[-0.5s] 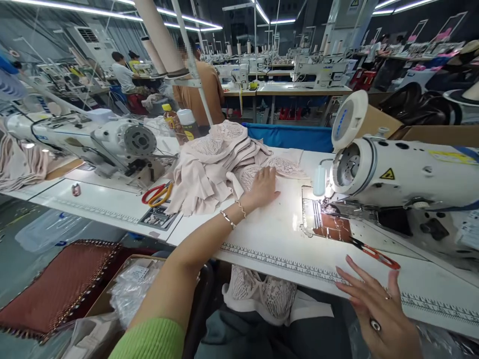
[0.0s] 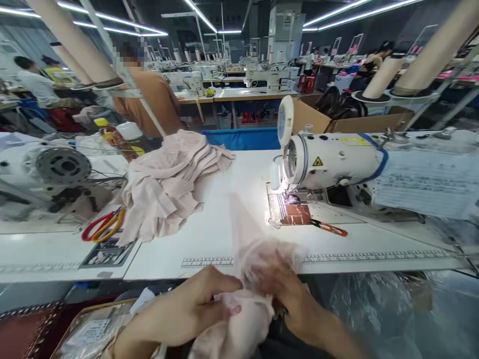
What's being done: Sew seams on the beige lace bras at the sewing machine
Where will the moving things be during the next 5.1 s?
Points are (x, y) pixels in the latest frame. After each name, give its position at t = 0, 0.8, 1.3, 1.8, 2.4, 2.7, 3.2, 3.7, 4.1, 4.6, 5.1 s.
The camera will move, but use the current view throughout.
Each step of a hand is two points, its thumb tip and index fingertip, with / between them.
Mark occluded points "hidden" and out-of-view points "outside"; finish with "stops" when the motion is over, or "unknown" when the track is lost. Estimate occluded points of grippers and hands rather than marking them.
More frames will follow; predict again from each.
beige lace bra: (249, 294) (315, 349) (288, 341) (287, 335) (290, 339) (295, 347) (296, 337) (294, 325) (293, 324) (296, 331) (303, 341)
small dark thread snips: (337, 298) (347, 312) (320, 316) (314, 317) (327, 325) (333, 329) (327, 321) (322, 315) (319, 316) hidden hidden
left hand: (239, 299)/(225, 316) (303, 328)/(295, 335) (295, 311)/(296, 321) (294, 309)/(297, 319) (299, 315)/(299, 330) (299, 316)/(276, 334) (295, 307)/(299, 320) (301, 306)/(298, 318) (299, 303)/(299, 315) (303, 313)/(307, 322) (312, 322)/(301, 334)
right hand: (280, 292)/(257, 282) (324, 306)/(334, 328) (315, 315)/(291, 297) (319, 315)/(286, 291) (300, 316)/(283, 295) (345, 283)/(361, 319) (306, 310)/(300, 317) (320, 314)/(296, 294) (318, 311)/(295, 297) (305, 309)/(290, 292) (328, 285)/(346, 327)

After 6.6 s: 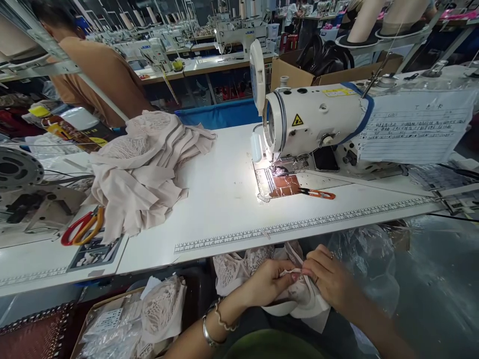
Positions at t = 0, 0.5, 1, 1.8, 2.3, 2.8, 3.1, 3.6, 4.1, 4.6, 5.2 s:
beige lace bra: (301, 296) (304, 303) (300, 291) (306, 286) (299, 290) (300, 290) (299, 290) (301, 298) (299, 292) (302, 290) (308, 286)
small dark thread snips: hidden hidden hidden (314, 260) (314, 270) (313, 270) hidden hidden hidden hidden hidden
left hand: (303, 273)/(293, 285) (309, 291)/(300, 302) (295, 281)/(285, 291) (311, 283)/(298, 282) (301, 279)/(303, 273) (304, 279)/(302, 275) (306, 277)/(304, 275) (324, 287)/(312, 296) (298, 279)/(289, 283) (299, 280)/(295, 280) (303, 276)/(302, 282)
right hand: (306, 261)/(307, 278) (313, 275)/(314, 293) unknown

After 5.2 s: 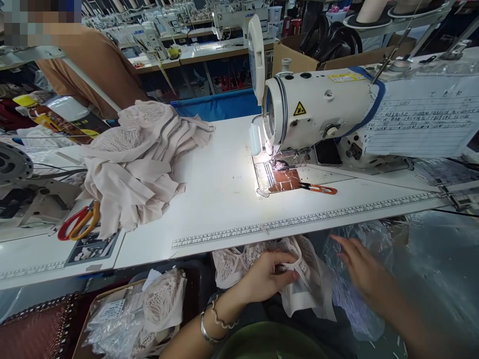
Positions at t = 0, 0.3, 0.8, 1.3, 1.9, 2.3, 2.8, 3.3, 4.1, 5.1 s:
beige lace bra: (307, 282) (304, 286) (302, 283) (301, 285) (303, 288) (294, 282) (299, 284) (303, 280) (298, 280) (298, 280)
small dark thread snips: hidden (320, 269) (319, 268) (328, 273) (340, 279) hidden hidden hidden (320, 265) (319, 265)
left hand: (302, 273)/(300, 278) (305, 265)/(306, 275) (305, 266)/(306, 273) (306, 267)/(308, 277) (313, 278)/(296, 295) (295, 264)/(292, 280) (298, 267)/(298, 282) (307, 271)/(293, 278) (303, 258)/(301, 272) (304, 259)/(302, 272)
right hand: (341, 252)/(331, 237) (321, 265)/(295, 251) (325, 263)/(290, 250) (315, 266)/(289, 250) (360, 236)/(380, 267) (301, 272)/(300, 267) (317, 261)/(320, 285) (352, 247)/(341, 243) (327, 262)/(295, 248) (326, 264)/(295, 246)

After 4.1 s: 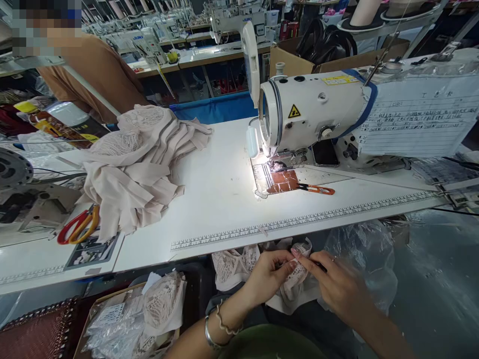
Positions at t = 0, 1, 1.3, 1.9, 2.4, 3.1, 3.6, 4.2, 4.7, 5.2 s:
beige lace bra: (296, 281) (296, 281) (296, 282) (301, 306) (300, 294) (302, 294) (301, 292) (301, 293) (296, 291) (295, 290)
left hand: (301, 259)/(299, 272) (302, 260)/(300, 273) (304, 264)/(300, 277) (322, 289)/(305, 299) (310, 270)/(294, 282) (305, 270)/(297, 278) (299, 278)/(290, 283) (305, 261)/(299, 272) (303, 258)/(300, 266) (302, 260)/(302, 269)
right hand: (325, 262)/(293, 249) (324, 265)/(293, 247) (310, 266)/(289, 247) (318, 261)/(335, 289) (346, 243)/(342, 260) (315, 256)/(315, 274) (351, 256)/(342, 260) (339, 256)/(316, 241) (322, 267)/(295, 252) (316, 268)/(293, 252)

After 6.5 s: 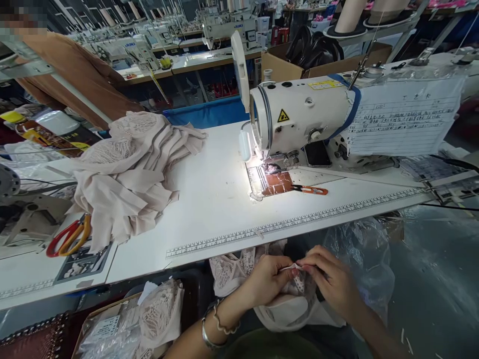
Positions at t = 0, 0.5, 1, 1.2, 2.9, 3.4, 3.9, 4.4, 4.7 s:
beige lace bra: (295, 301) (295, 302) (300, 291) (295, 290) (293, 302) (300, 291) (300, 292) (303, 286) (301, 285)
small dark thread snips: hidden hidden hidden hidden (349, 261) hidden hidden hidden (329, 267)
left hand: (300, 269)/(291, 282) (297, 277)/(293, 288) (302, 267)/(291, 272) (300, 259)/(295, 269) (304, 272)/(295, 289) (296, 269)/(293, 284) (296, 268)/(295, 283) (289, 261)/(285, 278) (299, 268)/(294, 280)
right hand: (302, 263)/(297, 268) (306, 268)/(314, 288) unknown

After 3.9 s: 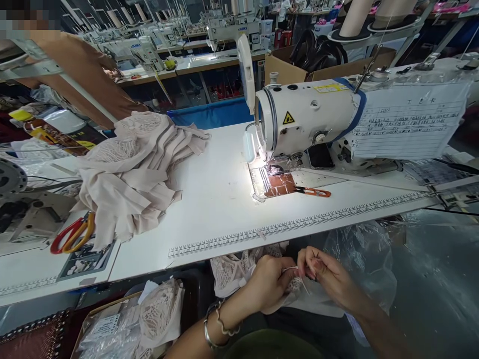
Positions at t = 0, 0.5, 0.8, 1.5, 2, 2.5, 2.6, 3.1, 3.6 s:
beige lace bra: (302, 293) (306, 288) (304, 286) (301, 284) (301, 285) (304, 298) (303, 285) (306, 284) (307, 282)
small dark thread snips: hidden hidden (331, 269) (321, 265) (331, 271) (343, 278) (360, 271) hidden hidden
left hand: (298, 269)/(297, 285) (292, 263)/(288, 280) (301, 270)/(296, 282) (307, 259)/(309, 268) (307, 261)/(310, 272) (306, 270)/(308, 288) (297, 264)/(300, 281) (298, 267)/(304, 278) (292, 264)/(299, 269)
right hand: (310, 256)/(313, 276) (331, 249)/(327, 257) (312, 256)/(317, 275) (321, 264)/(299, 245) (314, 265)/(294, 246) (353, 241)/(360, 265) (367, 235)/(372, 263) (322, 248)/(324, 269) (341, 244)/(333, 243)

